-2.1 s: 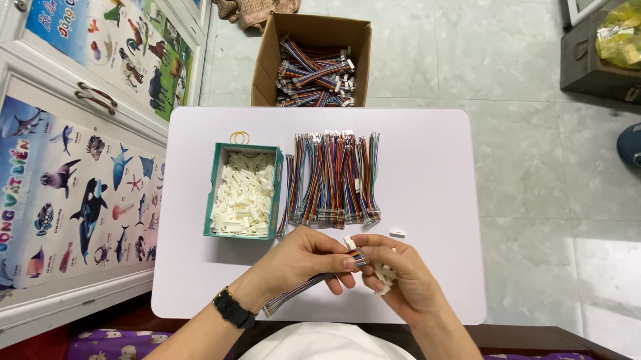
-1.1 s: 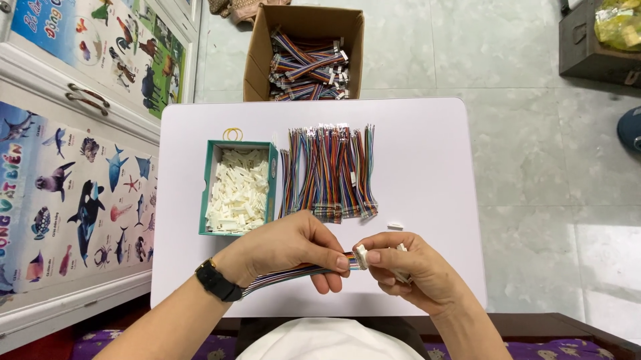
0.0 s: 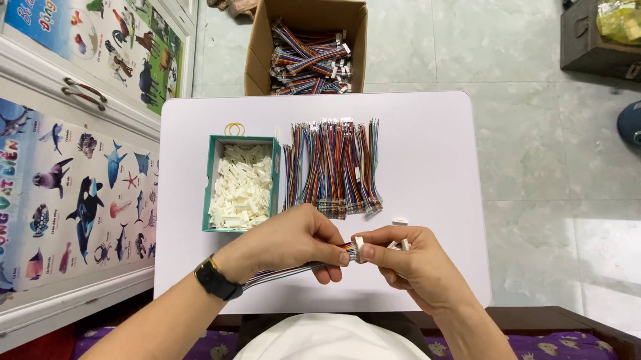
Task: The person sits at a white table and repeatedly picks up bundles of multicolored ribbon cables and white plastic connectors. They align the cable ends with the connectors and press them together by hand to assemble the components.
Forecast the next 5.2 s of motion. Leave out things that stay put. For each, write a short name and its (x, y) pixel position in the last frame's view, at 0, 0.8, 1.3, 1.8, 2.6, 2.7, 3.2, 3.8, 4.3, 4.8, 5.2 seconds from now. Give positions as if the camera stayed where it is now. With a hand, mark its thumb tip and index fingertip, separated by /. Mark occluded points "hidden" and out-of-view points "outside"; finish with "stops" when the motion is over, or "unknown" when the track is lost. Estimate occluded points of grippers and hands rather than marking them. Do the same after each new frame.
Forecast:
multicolored ribbon cable: (298, 268) (294, 265) (295, 265) (296, 267) (295, 264) (297, 264) (298, 264) (308, 277) (315, 280) (314, 275) (303, 278)
handful of white plastic connectors: (400, 247) (399, 248) (400, 247) (401, 250) (399, 248) (399, 248) (400, 251) (386, 268) (385, 262) (380, 265) (401, 258)
left hand: (345, 262)/(344, 269) (342, 263)/(341, 272) (344, 265)/(340, 273) (343, 269)/(342, 277) (345, 263)/(342, 272) (346, 261)/(342, 270) (344, 262)/(345, 270) (354, 244)/(360, 249) (352, 238)/(364, 242) (350, 241)/(358, 247) (352, 265)/(352, 278)
right hand: (363, 251)/(357, 244) (364, 254)/(358, 247) (368, 253)/(357, 245) (370, 257)/(358, 250) (367, 250)/(357, 244) (367, 250)/(360, 244) (367, 254)/(361, 247) (374, 228)/(353, 235) (366, 223)/(354, 230) (370, 227)/(350, 232) (374, 251)/(359, 236)

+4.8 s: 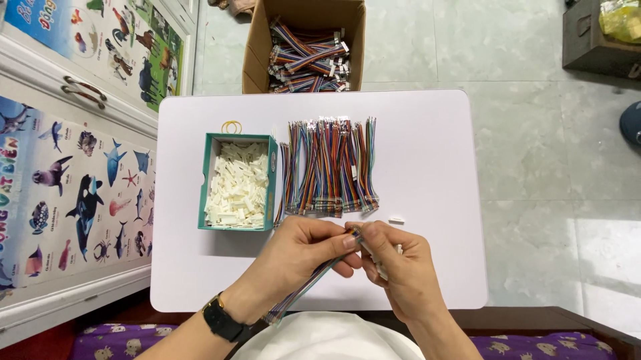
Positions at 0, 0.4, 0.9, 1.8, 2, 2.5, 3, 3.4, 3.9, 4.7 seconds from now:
multicolored ribbon cable: (314, 276) (303, 279) (300, 273) (300, 275) (297, 267) (300, 271) (306, 262) (314, 256) (311, 237) (311, 237)
handful of white plastic connectors: (381, 266) (402, 260) (410, 268) (408, 256) (404, 257) (392, 259) (393, 255) (389, 258) (400, 250) (379, 226)
white plastic connector: hidden (365, 246) (367, 257) (363, 253) (360, 255) (355, 255) (358, 252) (354, 247) (354, 236) (354, 236)
left hand: (351, 242)/(359, 248) (352, 266)/(353, 279) (350, 268)/(350, 280) (353, 274)/(349, 280) (347, 268)/(346, 275) (350, 271)/(342, 279) (350, 258)/(344, 274) (342, 254)/(336, 267) (332, 202)/(325, 199) (319, 164)/(323, 160)
right hand: (371, 228)/(351, 233) (374, 252)/(360, 237) (379, 261)/(361, 251) (371, 258)/(365, 247) (368, 262)/(364, 254) (357, 266)/(354, 259) (361, 258)/(359, 249) (359, 252)/(356, 242) (394, 212)/(381, 223) (363, 194)/(355, 206)

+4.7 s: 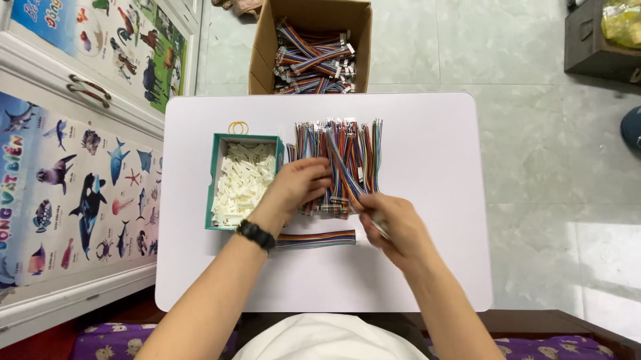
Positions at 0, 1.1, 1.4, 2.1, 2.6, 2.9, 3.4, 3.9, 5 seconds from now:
multicolored ribbon cable: (345, 174) (350, 209) (340, 230) (338, 278) (330, 271) (328, 272) (315, 284) (311, 282) (301, 274)
handful of white plastic connectors: (381, 229) (391, 278) (402, 283) (402, 275) (402, 269) (402, 265) (407, 268) (393, 272) (409, 285)
white plastic connector: hidden hidden hidden hidden hidden hidden hidden (375, 249) (368, 261)
left hand: (321, 167)/(326, 163) (351, 184)/(363, 189) (349, 177)/(358, 186) (372, 243)/(377, 248) (368, 234)/(377, 243) (365, 234)/(378, 238) (360, 254)/(368, 261) (352, 256)/(364, 265) (352, 272)/(350, 286)
right hand: (365, 197)/(357, 208) (363, 256)/(355, 261) (364, 282)/(351, 279) (390, 218)/(374, 229) (387, 214)/(375, 228) (382, 216)/(371, 229) (398, 243)/(388, 235) (381, 235)/(369, 243) (379, 260)/(365, 253)

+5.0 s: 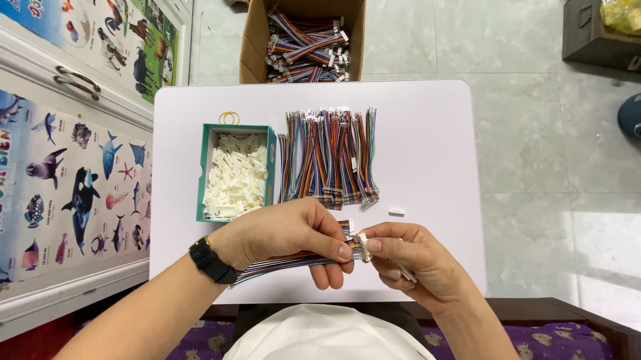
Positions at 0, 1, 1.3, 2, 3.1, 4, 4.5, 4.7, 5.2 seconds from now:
multicolored ribbon cable: (296, 260) (296, 259) (298, 257) (307, 245) (302, 249) (302, 249) hidden hidden hidden
multicolored ribbon cable: hidden hidden hidden hidden (359, 161) (347, 196) (338, 262) (339, 263) (340, 268)
handful of white plastic connectors: (405, 270) (394, 248) (397, 246) (394, 247) hidden hidden (410, 244) (410, 246) (405, 247)
white plastic connector: (364, 247) (355, 244) (359, 241) (357, 238) (343, 245) hidden hidden hidden hidden
left hand: (347, 257)/(345, 271) (344, 259)/(341, 268) (345, 254)/(344, 268) (340, 244)/(335, 251) (346, 200)/(347, 196) (351, 173)/(358, 179) (372, 229)/(366, 241) (370, 229)/(376, 234) (370, 233)/(383, 232)
right hand: (375, 246)/(361, 240) (360, 250)/(358, 242) (364, 245)/(360, 238) (362, 240)/(358, 234) (350, 182)/(342, 190) (352, 252)/(345, 259) (382, 196)/(369, 209) (389, 194)/(373, 214) (392, 197)/(375, 216)

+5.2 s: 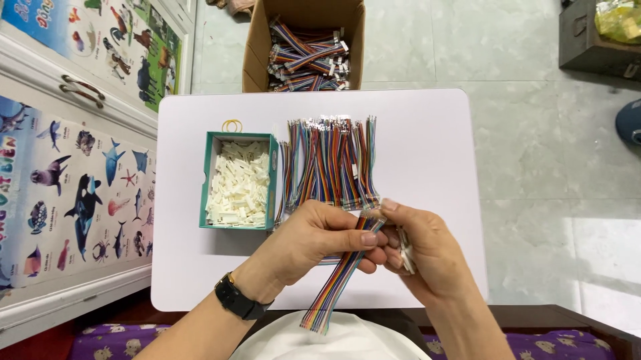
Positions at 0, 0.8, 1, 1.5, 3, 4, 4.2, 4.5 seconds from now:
multicolored ribbon cable: (340, 274) (326, 263) (325, 271) (319, 267) (307, 266) (306, 247) (306, 249) (303, 252)
handful of white plastic connectors: (405, 253) (400, 258) (401, 257) (404, 252) (411, 255) (398, 252) (393, 251) (386, 248)
white plastic connector: hidden hidden hidden (383, 255) (367, 249) (362, 244) (356, 243) (352, 242)
left hand: (370, 239)/(382, 238) (359, 235)/(370, 240) (360, 251)/(369, 256) (355, 252)/(362, 258) (354, 263)/(349, 273) (344, 249)/(338, 260) (342, 250)/(336, 259) (341, 245)/(339, 253)
right hand: (391, 203)/(374, 222) (390, 234)/(361, 209) (377, 248)/(362, 223) (376, 263)/(385, 249) (375, 259)/(366, 242) (365, 251)/(361, 239) (359, 250)/(357, 237) (360, 246)/(357, 232)

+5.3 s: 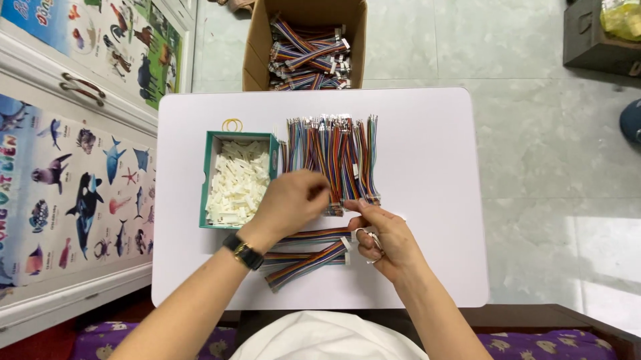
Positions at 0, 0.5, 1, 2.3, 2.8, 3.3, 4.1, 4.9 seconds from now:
multicolored ribbon cable: hidden (345, 204) (342, 210) (330, 279) (312, 267) (325, 274) (301, 270) (300, 267)
handful of white plastic connectors: (372, 244) (387, 271) hidden hidden (383, 254) (384, 248) (401, 270) (401, 261)
white plastic connector: hidden hidden hidden hidden hidden (374, 238) (363, 251) (361, 255)
left hand: (329, 192)/(329, 188) (312, 198)/(338, 199) (347, 243)/(359, 237) (365, 244)/(371, 244) (342, 229)/(354, 229) (356, 248)/(369, 246) (349, 265)/(348, 273) (347, 265)/(346, 274)
right hand: (363, 200)/(350, 205) (361, 239)/(356, 244) (352, 244)/(354, 254) (377, 224)/(366, 229) (395, 222)/(366, 212) (379, 225)/(367, 206) (376, 252)/(362, 246) (373, 253)/(356, 246)

